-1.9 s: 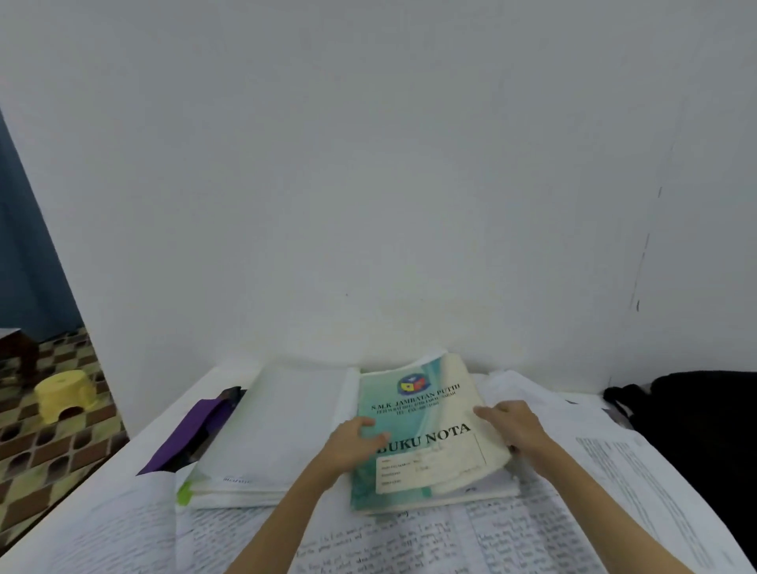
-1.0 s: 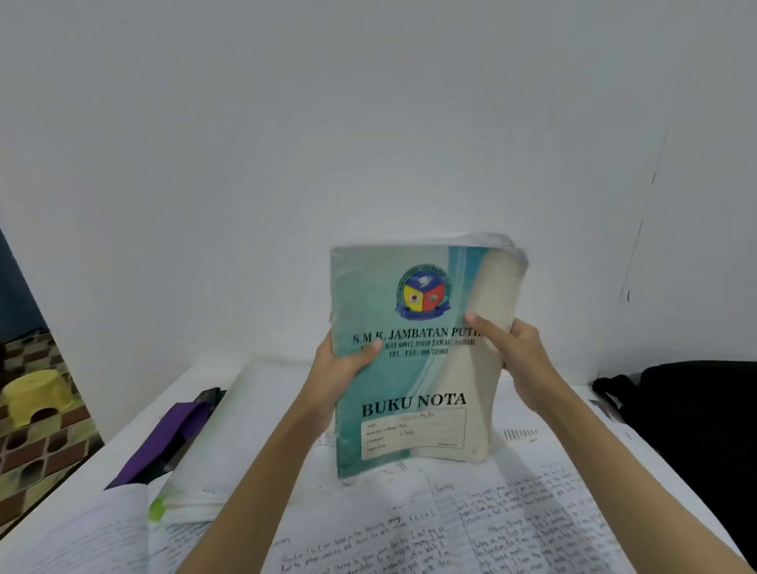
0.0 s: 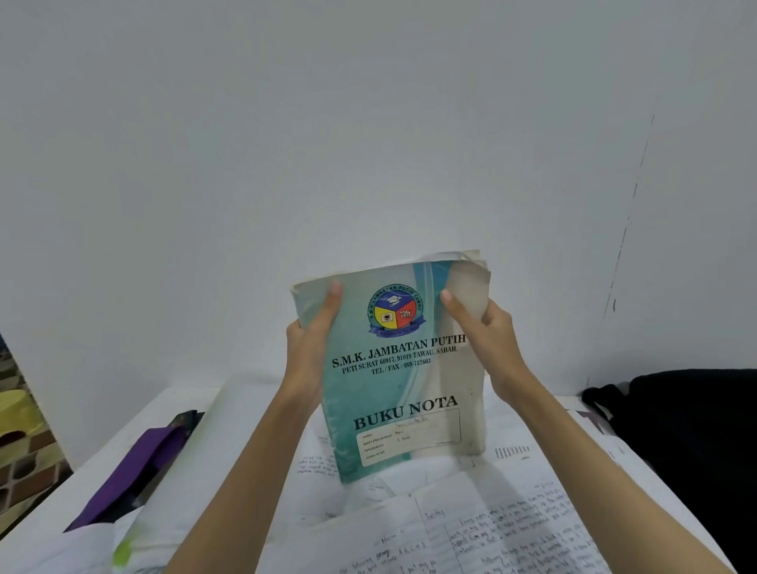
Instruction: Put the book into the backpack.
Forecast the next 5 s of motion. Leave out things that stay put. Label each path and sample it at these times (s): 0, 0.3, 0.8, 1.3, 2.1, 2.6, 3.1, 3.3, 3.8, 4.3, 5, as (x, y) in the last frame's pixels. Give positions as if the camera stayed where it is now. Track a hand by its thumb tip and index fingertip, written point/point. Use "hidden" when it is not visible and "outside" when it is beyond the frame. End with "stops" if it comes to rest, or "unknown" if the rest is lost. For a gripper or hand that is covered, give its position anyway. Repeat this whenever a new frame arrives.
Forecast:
teal BUKU NOTA notebook: (399, 365) (398, 370) (395, 368) (392, 368) (400, 362) (525, 377) outside outside outside outside outside
black backpack: (695, 447) (695, 447) (695, 447) (695, 447) (695, 447) (695, 447) (695, 447) outside outside outside outside
left hand: (338, 286)/(352, 297) (334, 294)/(352, 302) (356, 344)/(355, 340) (369, 383)/(365, 376) (368, 375)/(366, 380) (459, 346)/(471, 366) outside outside (746, 476)/(754, 491) outside outside
right hand: (443, 292)/(440, 301) (458, 289)/(449, 325) (448, 244)/(462, 277) (443, 240)/(454, 275) (458, 341)/(453, 360) (583, 369)/(569, 370) outside outside outside outside outside

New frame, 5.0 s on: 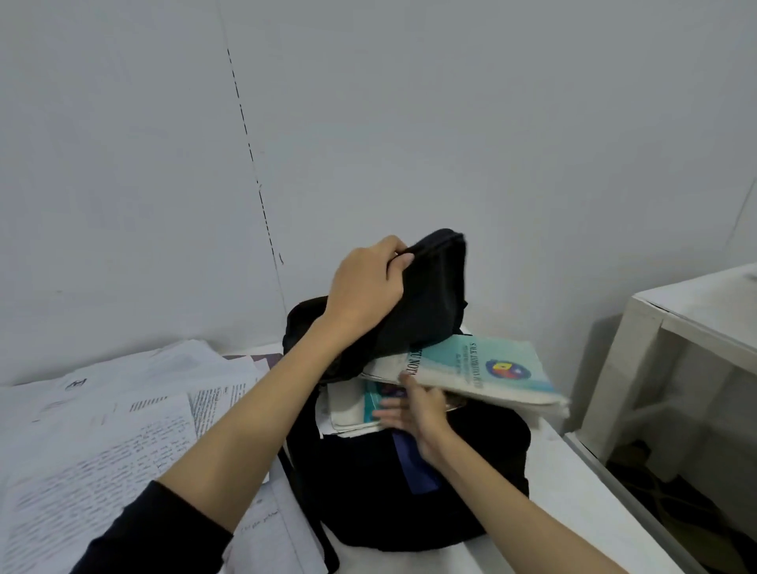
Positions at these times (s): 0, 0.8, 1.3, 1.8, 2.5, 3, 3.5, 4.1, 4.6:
teal BUKU NOTA notebook: (461, 369) (433, 385) (388, 383) (386, 387) (386, 386) (384, 404) hidden hidden hidden
teal BUKU NOTA notebook with doodles: (83, 491) (83, 491) (83, 491) (83, 491) (83, 491) (83, 491) (83, 491) outside outside
black backpack: (408, 426) (408, 418) (406, 414) (410, 415) (411, 412) (420, 413) (427, 376) stops
left hand: (402, 249)/(403, 257) (406, 243)/(404, 242) (415, 243)/(414, 242) (407, 247)/(403, 248) (386, 248)/(386, 249) (354, 315)/(355, 320) outside outside outside
right hand: (397, 375)/(395, 389) (492, 368)/(498, 371) (398, 384)/(396, 393) (414, 403)/(409, 375) (419, 403)/(438, 356) (407, 331)/(412, 319) (108, 483)/(106, 481) outside outside

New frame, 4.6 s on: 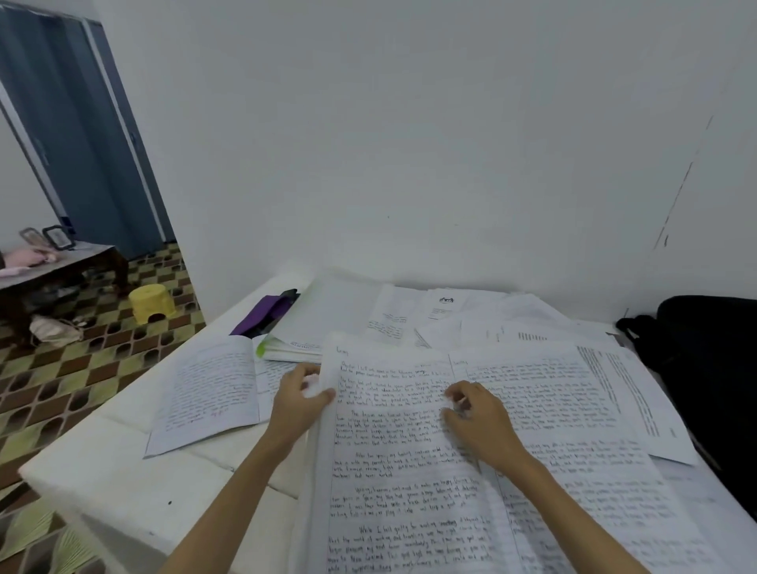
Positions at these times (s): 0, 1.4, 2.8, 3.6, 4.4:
teal BUKU NOTA notebook with doodles: (479, 462) (527, 436) (525, 233) (524, 255) (633, 230)
left hand: (334, 387)/(324, 371) (447, 375)/(443, 379) (485, 234)/(483, 233) (495, 263)/(492, 253) (575, 228)/(568, 221)
right hand: (442, 407)/(441, 391) (552, 392)/(580, 408) (578, 229)/(574, 227) (575, 247)/(583, 254) (684, 243)/(666, 228)

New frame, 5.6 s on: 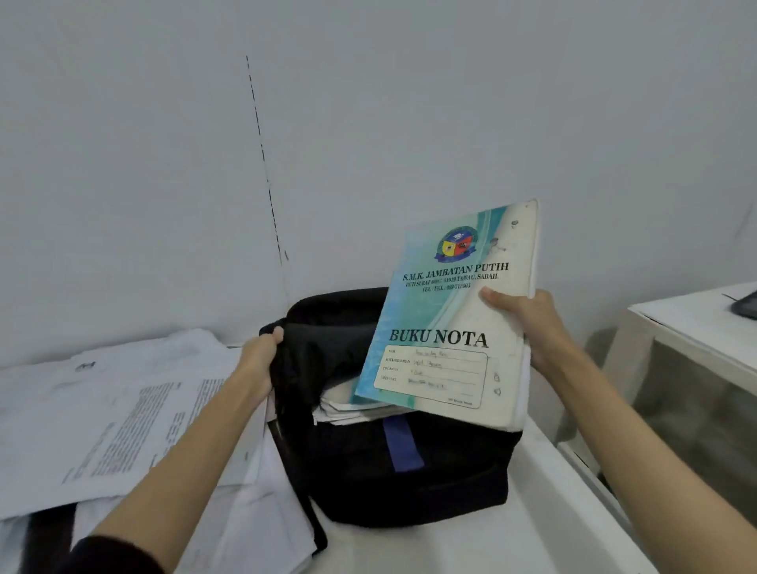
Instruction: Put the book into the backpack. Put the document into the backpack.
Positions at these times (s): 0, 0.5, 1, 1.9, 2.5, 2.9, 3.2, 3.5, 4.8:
teal BUKU NOTA notebook with doodles: (453, 317) (439, 367) (425, 388) (379, 371) (382, 361) (386, 361) (360, 350) (360, 350) hidden
black backpack: (396, 420) (397, 400) (393, 407) (401, 405) (401, 398) (400, 403) (405, 405) (401, 377) (401, 377)
stack of printed papers: (124, 426) (124, 426) (124, 426) (124, 426) (124, 426) (124, 426) (124, 426) (124, 426) (95, 439)
left hand: (283, 333)/(292, 337) (357, 247)/(364, 254) (355, 249)/(357, 264) (364, 241)/(372, 240) (363, 238)/(372, 238) (354, 255)/(359, 263) (336, 315)/(341, 318) (199, 371)/(210, 373) outside
right hand: (480, 296)/(482, 289) (386, 386)/(375, 396) (474, 387)/(496, 377) (375, 398)/(385, 410) (421, 395)/(432, 360) (429, 368)/(441, 346) (389, 320)/(391, 304) (272, 354)/(275, 354) (61, 404)/(144, 340)

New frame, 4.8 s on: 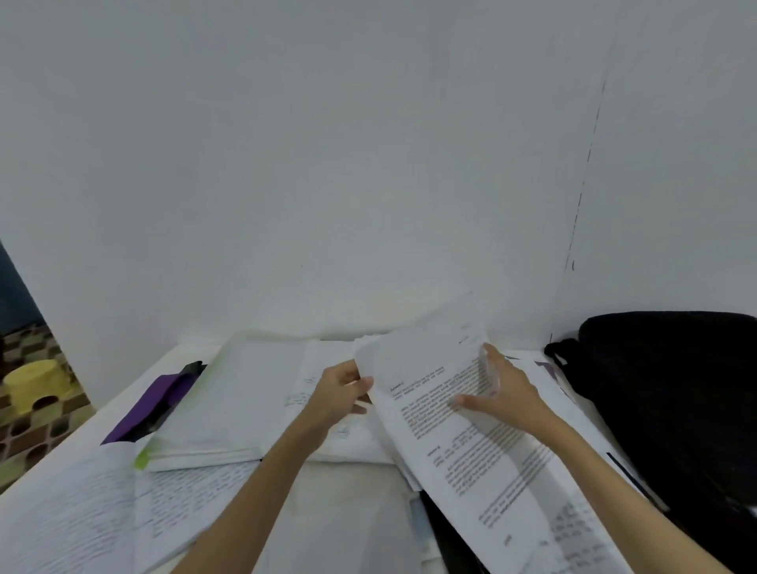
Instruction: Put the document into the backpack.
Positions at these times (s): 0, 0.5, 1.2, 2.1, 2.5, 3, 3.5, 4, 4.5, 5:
stack of printed papers: (473, 438) (511, 401) (473, 408) (477, 407) (455, 279) (436, 294) (445, 300) (445, 300) (464, 363) (465, 387)
left hand: (370, 376)/(380, 368) (426, 355)/(422, 355) (427, 365)/(404, 363) (439, 377)/(443, 352) (411, 275)/(405, 250) (403, 304)/(402, 291) (417, 322)/(412, 299) (405, 336)/(404, 307) (414, 338)/(410, 340) (427, 364)/(412, 359)
right hand: (445, 397)/(481, 342) (571, 370)/(567, 365) (546, 396)/(565, 387) (537, 381)/(548, 380) (513, 273)/(519, 266) (485, 299)/(490, 291) (497, 305)/(507, 302) (496, 295)/(499, 294) (515, 353)/(518, 350) (511, 385)/(524, 377)

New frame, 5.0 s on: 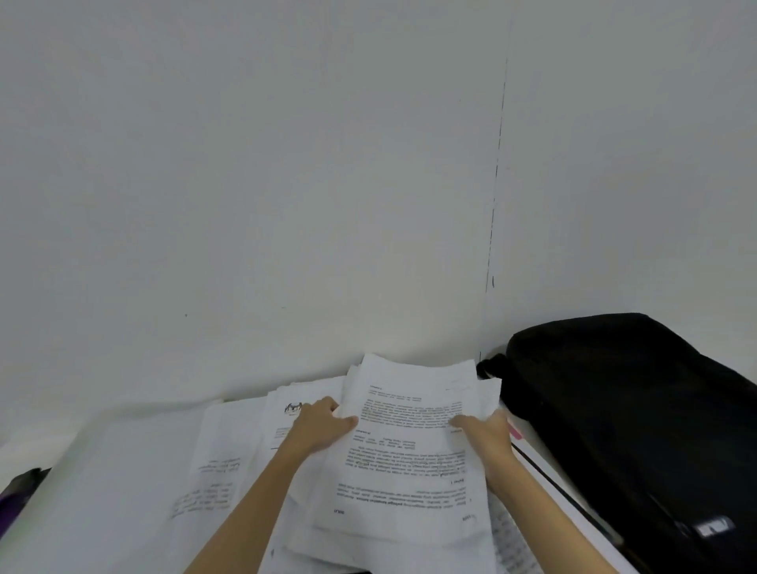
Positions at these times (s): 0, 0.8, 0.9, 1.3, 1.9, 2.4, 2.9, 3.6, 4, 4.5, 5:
stack of printed papers: (405, 456) (384, 465) (382, 463) (380, 426) (309, 384) (307, 389) (304, 387) (316, 376) (320, 404) (300, 378) (327, 484)
left hand: (357, 417)/(339, 411) (323, 429)/(293, 427) (327, 429)/(304, 435) (327, 399)/(322, 399) (273, 367)/(267, 359) (257, 337)/(247, 331) (253, 349)/(261, 347) (265, 404)/(275, 396) (281, 413)/(288, 405) (267, 410)/(268, 398) (267, 466)/(248, 456)
right hand: (452, 426)/(463, 412) (429, 424)/(431, 412) (423, 423)/(428, 410) (407, 373)/(406, 359) (353, 346)/(364, 330) (352, 337)/(362, 319) (353, 347)/(356, 336) (363, 362)/(362, 353) (362, 362)/(357, 364) (358, 370)/(355, 352) (370, 450)/(382, 442)

